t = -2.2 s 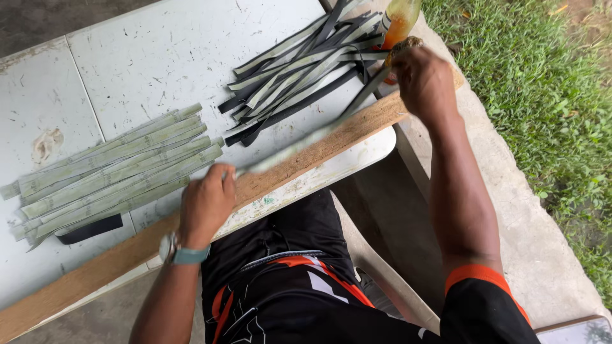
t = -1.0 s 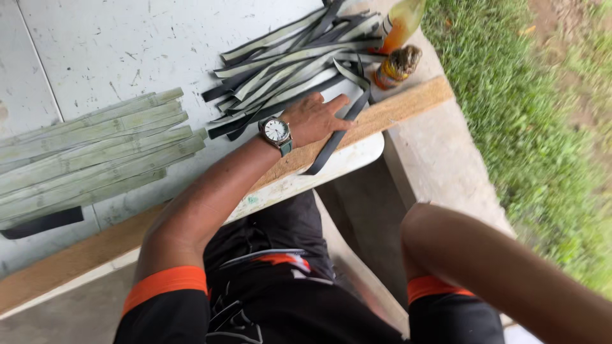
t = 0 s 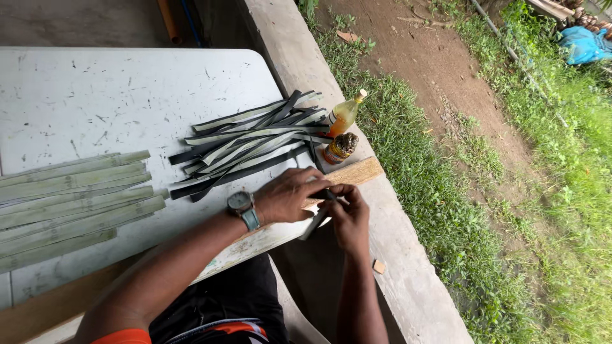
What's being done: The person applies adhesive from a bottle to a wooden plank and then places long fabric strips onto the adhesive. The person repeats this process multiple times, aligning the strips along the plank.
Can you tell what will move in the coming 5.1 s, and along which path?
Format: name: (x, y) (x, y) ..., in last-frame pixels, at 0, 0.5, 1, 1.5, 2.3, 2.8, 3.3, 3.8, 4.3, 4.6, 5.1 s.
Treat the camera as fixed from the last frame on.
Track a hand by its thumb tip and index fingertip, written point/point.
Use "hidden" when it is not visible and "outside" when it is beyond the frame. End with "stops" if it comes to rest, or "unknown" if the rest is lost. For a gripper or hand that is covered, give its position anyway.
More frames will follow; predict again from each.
green and black fabric strip: (325, 196) (280, 140) hidden hidden hidden hidden hidden hidden hidden hidden hidden
green and black fabric strip: (33, 254) (33, 254) (33, 254) (33, 254) outside outside (177, 229) (192, 211) (184, 222) (193, 213) (204, 218)
left hand: (312, 207)/(324, 189) (246, 180)/(247, 153) (242, 226)/(245, 206) (157, 257)/(155, 237) outside outside (108, 274)/(99, 265) (82, 284)/(79, 270) (70, 210)/(68, 205) (37, 226)/(33, 221) (180, 214)/(179, 203)
right hand: (329, 202)/(331, 192) (328, 140)/(327, 132) (268, 159)/(266, 149) (170, 172)/(165, 163) (99, 207)/(93, 196) (97, 245)/(96, 217) (276, 187)/(274, 182) (286, 177)/(281, 168) (285, 184)/(282, 176) (293, 177)/(295, 172) (303, 181)/(302, 174)

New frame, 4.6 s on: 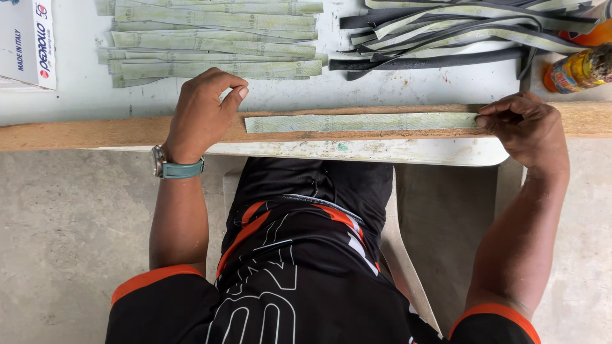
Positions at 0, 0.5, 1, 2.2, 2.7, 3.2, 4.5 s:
green and black fabric strip: (361, 122) (368, 131) (349, 136) (339, 133) (349, 138) (359, 136) (366, 145)
left hand: (246, 89)/(244, 84) (348, 119)/(350, 108) (435, 136)/(447, 130) (415, 134)/(413, 135) (402, 141)/(402, 141) (388, 146)/(391, 144) (347, 147)/(350, 146)
right hand: (479, 119)/(485, 114) (491, 128)/(493, 120) (464, 133)/(463, 126) (455, 162)/(450, 128) (438, 167)/(438, 129) (426, 168)/(419, 134) (386, 169)/(377, 134)

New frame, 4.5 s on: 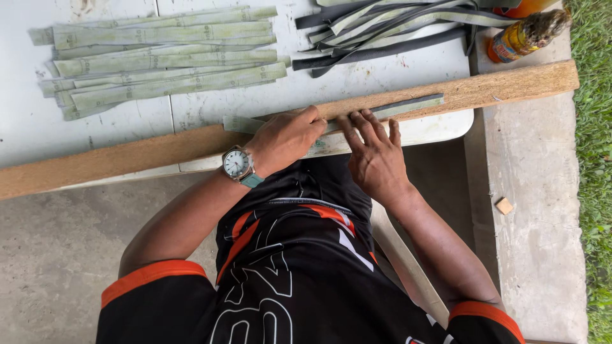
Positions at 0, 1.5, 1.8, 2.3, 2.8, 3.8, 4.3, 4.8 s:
green and black fabric strip: (332, 125) (365, 117) (363, 114) (359, 115) (363, 117) (369, 116) (374, 114) (376, 115)
left hand: (313, 130)/(316, 128) (335, 125)/(328, 108) (350, 114)/(353, 107) (336, 118)/(338, 118) (328, 121)/(325, 123) (309, 129)/(312, 123) (296, 128)/(298, 125) (286, 133)/(291, 127)
right hand: (356, 147)/(341, 113) (396, 137)/(392, 105) (383, 140)/(373, 105) (377, 142)/(366, 106) (372, 143)/(355, 110) (350, 143)/(336, 113) (338, 143)/(326, 114) (329, 143)/(315, 116)

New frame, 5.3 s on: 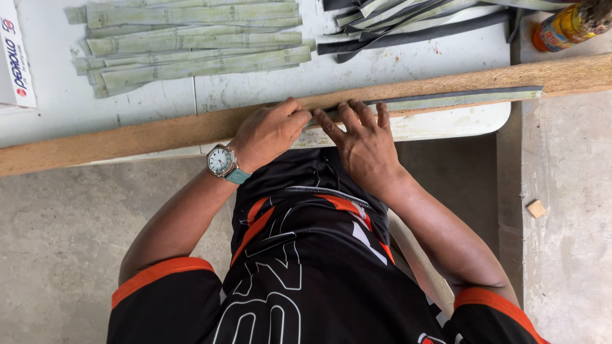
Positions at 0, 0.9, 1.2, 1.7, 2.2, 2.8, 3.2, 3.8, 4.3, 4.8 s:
green and black fabric strip: (402, 103) (401, 102) (404, 106) (392, 103) (387, 111) (412, 28) hidden hidden hidden hidden
green and black fabric strip: hidden hidden hidden hidden hidden hidden (242, 57) (215, 60) (331, 54) (354, 79)
left hand: (304, 125)/(307, 116) (291, 151)/(303, 110) (289, 158)/(295, 117) (286, 155)/(291, 115) (285, 124)/(283, 120) (314, 67)/(316, 66) (367, 164)/(366, 163) (317, 110)/(305, 103) (272, 75)/(274, 64) (222, 77)/(204, 66)
right hand: (342, 136)/(318, 108) (376, 134)/(360, 102) (406, 139)/(391, 100) (504, 131)/(506, 83) (512, 100)/(512, 92) (518, 11)/outside (356, 48)/(352, 42) (320, 48)/(322, 42) (427, 40)/(424, 10) (464, 92)/(462, 70)

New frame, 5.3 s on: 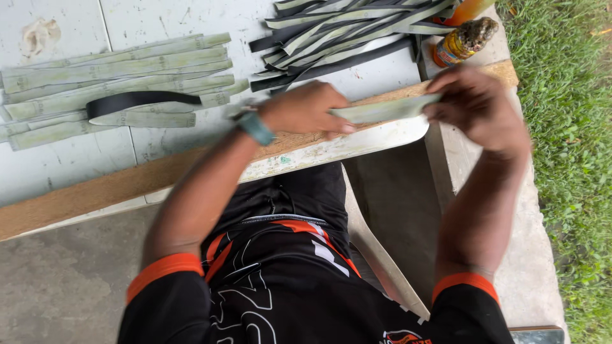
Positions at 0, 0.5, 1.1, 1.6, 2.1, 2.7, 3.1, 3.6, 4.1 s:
green and black fabric strip: (342, 115) (303, 128) (274, 142) (276, 143) (271, 144) (282, 139) (285, 137) (293, 132) (303, 126)
left hand: (351, 131)/(333, 132) (212, 152)/(204, 146) (348, 132)/(347, 123) (367, 123)/(369, 116) (361, 125)/(354, 122) (344, 124)/(341, 125) (336, 125)/(333, 127) (327, 128)/(326, 129) (315, 133)/(314, 134)
right hand: (434, 110)/(434, 92) (404, 108)/(396, 97) (388, 108)/(384, 103) (394, 121)/(387, 111) (394, 138)/(385, 101) (384, 143)/(369, 108) (378, 141)/(363, 112) (366, 143)/(353, 117) (356, 149)/(340, 119)

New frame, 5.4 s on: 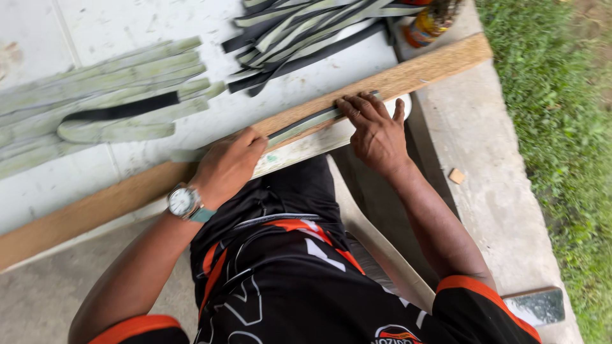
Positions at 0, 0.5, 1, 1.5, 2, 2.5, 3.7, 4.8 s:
green and black fabric strip: (280, 135) (334, 124) (331, 118) (326, 117) (326, 114) (335, 107) (337, 106) (340, 93)
left hand: (254, 152)/(261, 148) (313, 131)/(318, 123) (313, 127)/(321, 118) (303, 124)/(304, 125) (296, 123)/(296, 126) (288, 128)/(294, 121) (269, 137)/(272, 133) (250, 170)/(246, 126)
right hand: (363, 131)/(342, 101) (450, 82)/(438, 85) (359, 135)/(339, 102) (347, 135)/(328, 106) (336, 140)/(322, 114) (330, 136)/(311, 111) (313, 141)/(290, 118) (286, 147)/(261, 123)

